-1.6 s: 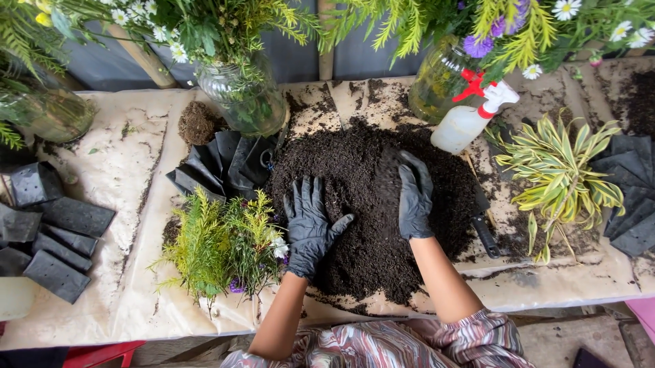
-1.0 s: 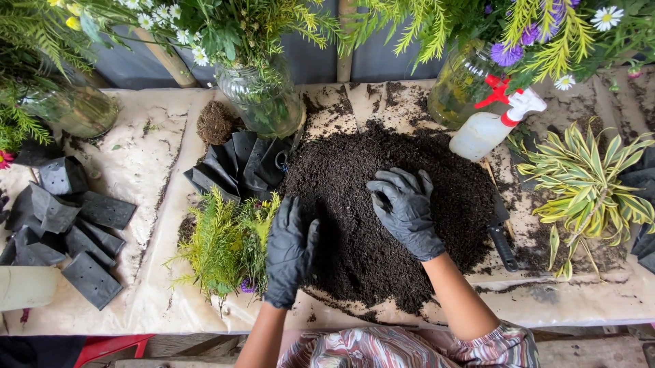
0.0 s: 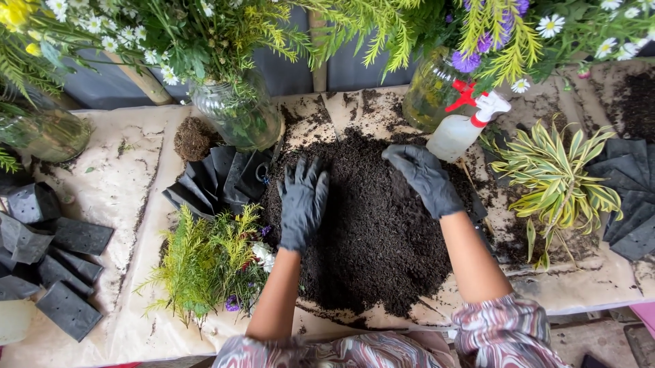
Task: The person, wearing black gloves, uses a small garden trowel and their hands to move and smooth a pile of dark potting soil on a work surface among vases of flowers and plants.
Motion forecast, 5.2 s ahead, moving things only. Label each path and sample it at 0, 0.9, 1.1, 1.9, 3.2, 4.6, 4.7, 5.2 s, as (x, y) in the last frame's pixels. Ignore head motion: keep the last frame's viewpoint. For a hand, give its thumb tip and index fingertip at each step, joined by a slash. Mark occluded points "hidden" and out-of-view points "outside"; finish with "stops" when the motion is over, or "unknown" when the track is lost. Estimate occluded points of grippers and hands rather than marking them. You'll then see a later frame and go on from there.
left hand: (328, 178)/(319, 160) (352, 263)/(334, 197) (349, 247)/(334, 192) (337, 232)/(325, 205) (334, 230)/(322, 203) (329, 242)/(318, 210) stops
right hand: (387, 164)/(382, 151) (378, 259)/(383, 191) (388, 237)/(380, 184) (373, 271)/(364, 257) (349, 189)/(349, 181) (376, 205)/(369, 184) (383, 194)/(381, 172) (396, 289)/(420, 226)

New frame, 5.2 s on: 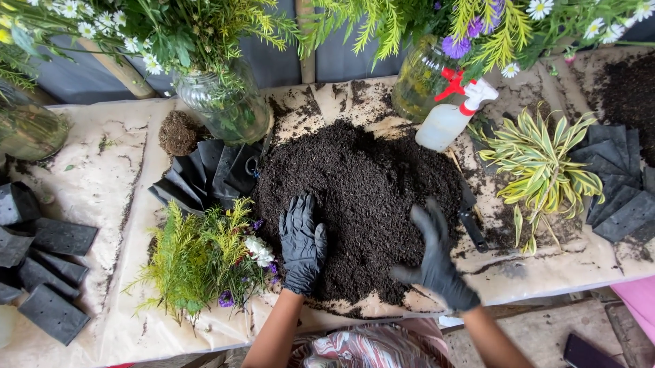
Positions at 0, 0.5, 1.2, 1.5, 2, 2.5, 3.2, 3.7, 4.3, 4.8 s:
left hand: (322, 226)/(311, 197) (325, 227)/(313, 198) (310, 213)/(298, 197) (299, 208)/(298, 194) (304, 223)/(299, 197) (305, 231)/(302, 201) (307, 226)/(303, 200) (311, 225)/(303, 201) (302, 231)/(296, 203) (302, 233)/(298, 206)
right hand: (387, 266)/(409, 204) (374, 252)/(361, 230) (335, 291)/(322, 266) (317, 275)/(310, 261) (336, 170)/(322, 153) (355, 222)/(337, 191) (336, 194)/(330, 175) (425, 162)/(428, 150) (425, 145)/(441, 119) (411, 155)/(398, 142)

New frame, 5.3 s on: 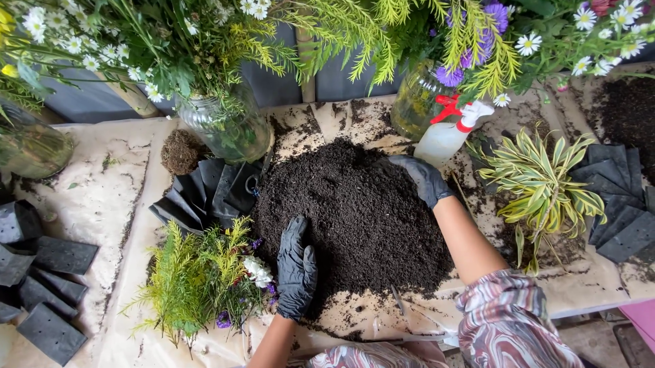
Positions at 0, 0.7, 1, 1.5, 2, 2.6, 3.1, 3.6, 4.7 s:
left hand: (308, 246)/(304, 220) (321, 249)/(313, 221) (322, 248)/(313, 221) (323, 249)/(312, 222) (338, 250)/(310, 216) (338, 225)/(337, 190) (332, 244)/(337, 190) (342, 274)/(333, 221) (336, 217)/(329, 188)
right hand: (399, 158)/(386, 158) (404, 247)/(405, 187) (398, 220)/(399, 172) (328, 209)/(329, 187) (395, 217)/(388, 199) (385, 205)/(378, 176) (399, 266)/(391, 189) (400, 266)/(390, 208) (371, 210)/(359, 201)

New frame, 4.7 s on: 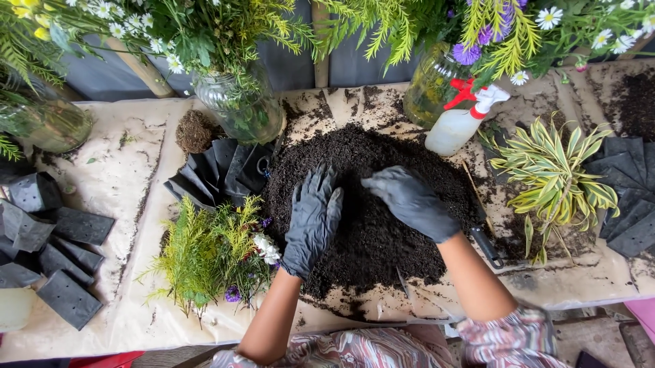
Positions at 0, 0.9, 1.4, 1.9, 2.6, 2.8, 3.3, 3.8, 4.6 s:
left hand: (341, 196)/(335, 168) (321, 226)/(311, 201) (321, 224)/(318, 205) (317, 222)/(319, 212) (314, 222)/(317, 213) (317, 224)/(317, 221) (319, 222)/(316, 218) (316, 222)/(318, 216) (323, 231)/(321, 230)
right hand: (375, 190)/(364, 182) (360, 248)/(350, 229) (365, 243)/(360, 233) (369, 308)/(345, 305) (353, 267)/(346, 262) (349, 318)/(342, 303) (345, 251)/(340, 238) (446, 212)/(453, 204) (484, 245)/(489, 231)

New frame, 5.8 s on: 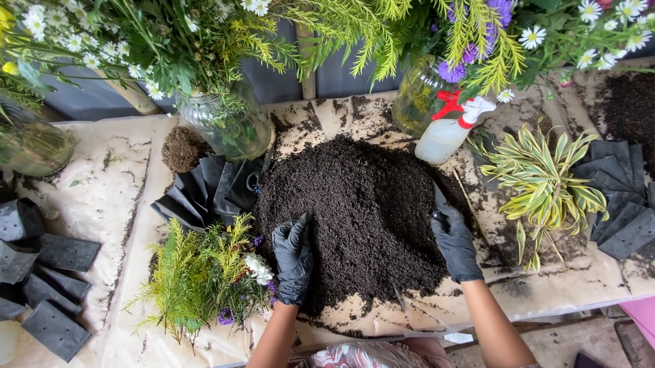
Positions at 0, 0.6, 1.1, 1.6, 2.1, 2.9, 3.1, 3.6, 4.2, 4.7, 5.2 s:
small black garden trowel: (441, 210) (431, 182) (411, 158) (395, 158) (383, 134) (372, 161) (345, 199) (348, 214) (403, 204) (313, 193) (371, 196)
pile of dark potting soil: (354, 221) (357, 221) (355, 219) (357, 219) (354, 220) (356, 219) (364, 219) stops
left hand: (305, 218)/(308, 218) (310, 228)/(307, 218) (309, 228)/(307, 220) (309, 226)/(309, 218) (305, 229)/(304, 217) (312, 225)/(311, 226) (304, 227)/(301, 220) (298, 231)/(290, 216) stops
right hand: (436, 213)/(442, 199) (428, 198)/(434, 184) (429, 184)/(429, 167) (405, 171)/(403, 157) (388, 145)/(392, 134) (395, 189)/(391, 170) (360, 222)/(360, 207) (364, 232)/(363, 235) (409, 236)/(410, 230) (322, 210)/(323, 199) (379, 224)/(385, 216)

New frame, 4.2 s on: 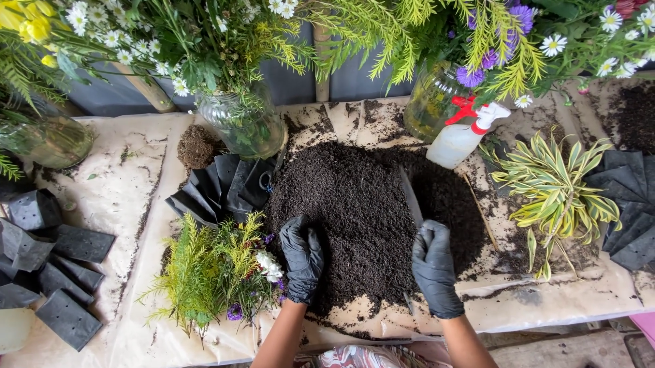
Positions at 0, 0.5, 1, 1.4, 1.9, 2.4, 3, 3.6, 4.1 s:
small black garden trowel: (414, 208) (325, 193) (382, 198) (407, 207) (353, 255) (421, 223) (411, 217) (439, 198) (406, 197)
left hand: (308, 231)/(303, 217) (302, 231)/(297, 216) (307, 231)/(301, 218) (307, 231)/(303, 217) (305, 238)/(295, 214) (310, 240)/(309, 214) (308, 240)/(303, 214) (311, 239)/(310, 215) (311, 239)/(316, 217)
right hand: (419, 239)/(420, 233) (333, 210)/(334, 200) (389, 226)/(396, 219) (409, 234)/(415, 231) (370, 287)/(368, 272) (417, 258)/(422, 243) (422, 244)/(423, 236) (446, 219)/(446, 220) (403, 220)/(407, 198)

